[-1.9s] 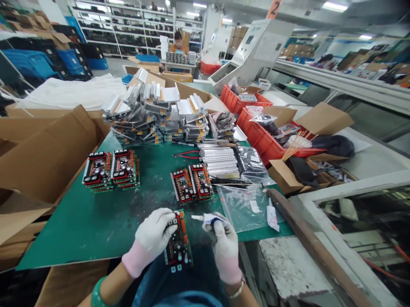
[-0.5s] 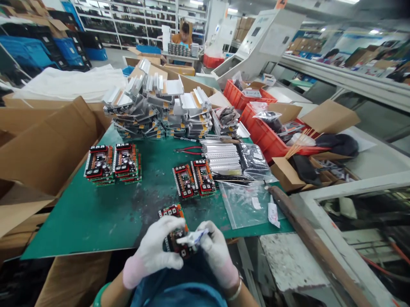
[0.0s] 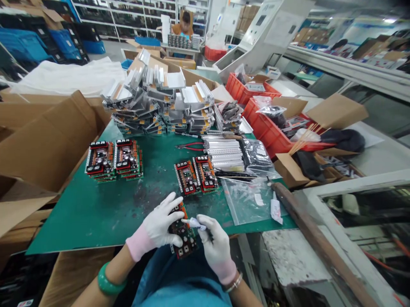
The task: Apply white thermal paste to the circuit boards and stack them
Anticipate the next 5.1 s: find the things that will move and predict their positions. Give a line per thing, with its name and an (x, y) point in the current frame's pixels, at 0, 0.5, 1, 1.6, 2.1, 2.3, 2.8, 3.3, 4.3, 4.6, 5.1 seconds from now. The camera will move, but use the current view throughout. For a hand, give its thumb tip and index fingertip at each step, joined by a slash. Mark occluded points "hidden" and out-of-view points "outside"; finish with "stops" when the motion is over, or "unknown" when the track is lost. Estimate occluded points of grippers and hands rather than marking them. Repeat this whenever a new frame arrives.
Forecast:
white thermal paste tube: (196, 223) (188, 224) (193, 224) (201, 234) (202, 230) (212, 230) (212, 242) (215, 229) (219, 213) stops
red and green circuit board: (181, 230) (180, 230) (182, 230) (181, 228) (180, 229) (181, 228) (174, 222) (171, 220) (154, 163) stops
red and green circuit board: (187, 177) (187, 177) (187, 177) (187, 177) (187, 177) (187, 177) (187, 177) (187, 177) (187, 177) (185, 181) (183, 222)
left hand: (183, 246)/(183, 217) (182, 243)/(180, 216) (183, 242)/(180, 217) (191, 273)/(186, 230) (189, 263)/(183, 231) (189, 255)/(184, 236) (180, 247)/(176, 244) (178, 244)/(174, 243) (156, 171)/(158, 166) (182, 167)/(182, 161) (178, 201)/(180, 198)
right hand: (201, 227)/(196, 221) (190, 227)/(184, 224) (198, 229)/(193, 224) (203, 235)/(199, 232) (204, 231)/(201, 227) (210, 232)/(210, 223) (213, 243)/(209, 240) (215, 231)/(211, 225) (218, 213)/(215, 210) stops

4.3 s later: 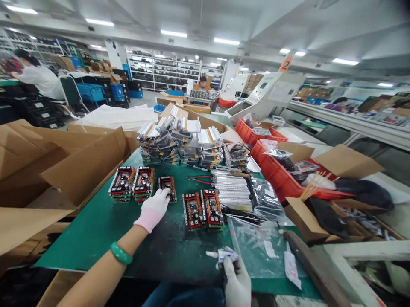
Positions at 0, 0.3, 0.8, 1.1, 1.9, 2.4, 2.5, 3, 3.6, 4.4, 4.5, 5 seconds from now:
white thermal paste tube: (225, 255) (226, 255) (226, 256) (225, 254) (216, 267) (214, 255) (211, 256) (197, 257) (197, 255) (204, 271) (204, 271) (217, 274)
red and green circuit board: (193, 210) (193, 211) (187, 257) (187, 259) (190, 283) (188, 262) (186, 262) (186, 263) (186, 263) (188, 260) stops
left hand: (169, 196)/(170, 192) (192, 197)/(193, 191) (184, 231)/(186, 229) (183, 235)/(187, 232) (187, 269)/(193, 268) (184, 241)/(185, 236) (184, 242)/(184, 234) (183, 275)/(186, 249) (184, 273)/(186, 247) outside/(190, 264) outside/(188, 265) (188, 292)/(185, 281)
right hand: (224, 254)/(221, 251) (224, 254)/(221, 251) (225, 254)/(222, 251) (224, 253)/(220, 249) (216, 267)/(214, 263) (212, 255)/(211, 249) (209, 256)/(207, 251) (196, 258)/(191, 253) (198, 255)/(194, 252) (204, 269)/(202, 268) (204, 269)/(202, 268) (213, 273)/(212, 266)

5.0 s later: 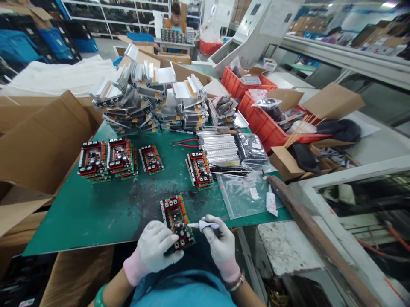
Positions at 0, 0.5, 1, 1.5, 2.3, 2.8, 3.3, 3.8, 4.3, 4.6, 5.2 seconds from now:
white thermal paste tube: (207, 225) (202, 234) (208, 222) (219, 207) (219, 201) (222, 202) (225, 204) (210, 221) (211, 209) (200, 214) (187, 213)
red and green circuit board: (177, 222) (166, 214) (165, 212) (156, 179) (151, 155) stops
red and green circuit board: (201, 169) (201, 169) (201, 169) (201, 169) (199, 165) (197, 182) (193, 204) (188, 234) (184, 226) (178, 221) (179, 221)
left hand: (182, 245)/(178, 238) (176, 237)/(170, 237) (174, 237)/(170, 236) (163, 196)/(160, 195) (191, 154)/(190, 149) unknown
right hand: (203, 225)/(202, 220) (202, 234)/(199, 234) (205, 220)/(203, 217) (216, 205)/(215, 204) (218, 197)/(214, 197) unknown

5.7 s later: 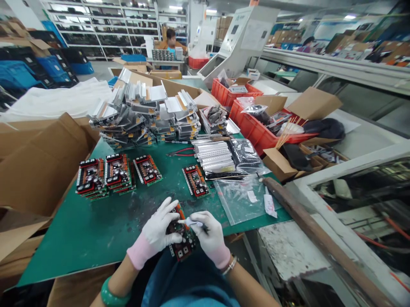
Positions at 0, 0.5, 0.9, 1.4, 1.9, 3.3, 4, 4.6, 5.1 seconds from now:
white thermal paste tube: (193, 223) (199, 232) (197, 232) (212, 237) (206, 246) (217, 214) (218, 214) (212, 222) (207, 234)
red and green circuit board: (181, 233) (181, 230) (180, 230) (179, 229) (171, 222) (144, 166) stops
red and green circuit board: (195, 181) (195, 181) (195, 181) (195, 181) (195, 181) (195, 181) (180, 226) (178, 246) (179, 257)
left hand: (182, 237)/(178, 218) (189, 268)/(185, 231) (188, 273)/(182, 234) (185, 252)/(181, 249) (180, 248)/(176, 245) (171, 181)/(166, 173) (184, 242)/(179, 238) (178, 227)/(183, 223) (180, 243)/(186, 240)
right hand: (193, 222)/(188, 221) (199, 231)/(195, 231) (195, 230)/(193, 231) (207, 237)/(205, 236) (204, 244)/(202, 244) (215, 212)/(212, 211) (214, 212)/(212, 209) (206, 218)/(207, 231) (198, 227)/(206, 247)

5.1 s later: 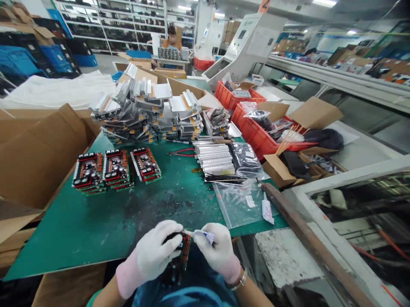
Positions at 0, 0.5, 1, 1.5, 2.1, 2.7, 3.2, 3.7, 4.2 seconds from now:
white thermal paste tube: (204, 236) (207, 226) (189, 229) (186, 226) (198, 239) (192, 238) (197, 239) (207, 259) (200, 258)
red and green circuit board: (176, 258) (174, 251) (173, 239) (173, 240) (172, 238) (172, 237) (173, 237) (172, 234) (165, 228)
left hand: (177, 244)/(183, 241) (174, 234)/(178, 228) (176, 254)/(175, 221) (176, 252)/(173, 224) (177, 274)/(176, 229) (183, 280)/(178, 240) (180, 271)/(177, 241) (176, 262)/(173, 257) (173, 257)/(169, 252)
right hand: (196, 229)/(203, 250) (200, 220)/(204, 233) (181, 227)/(190, 240) (180, 224)/(187, 236) (190, 236)/(195, 249) (186, 236)/(193, 249) (189, 236)/(195, 247) (200, 259)/(202, 259) (198, 255)/(191, 254)

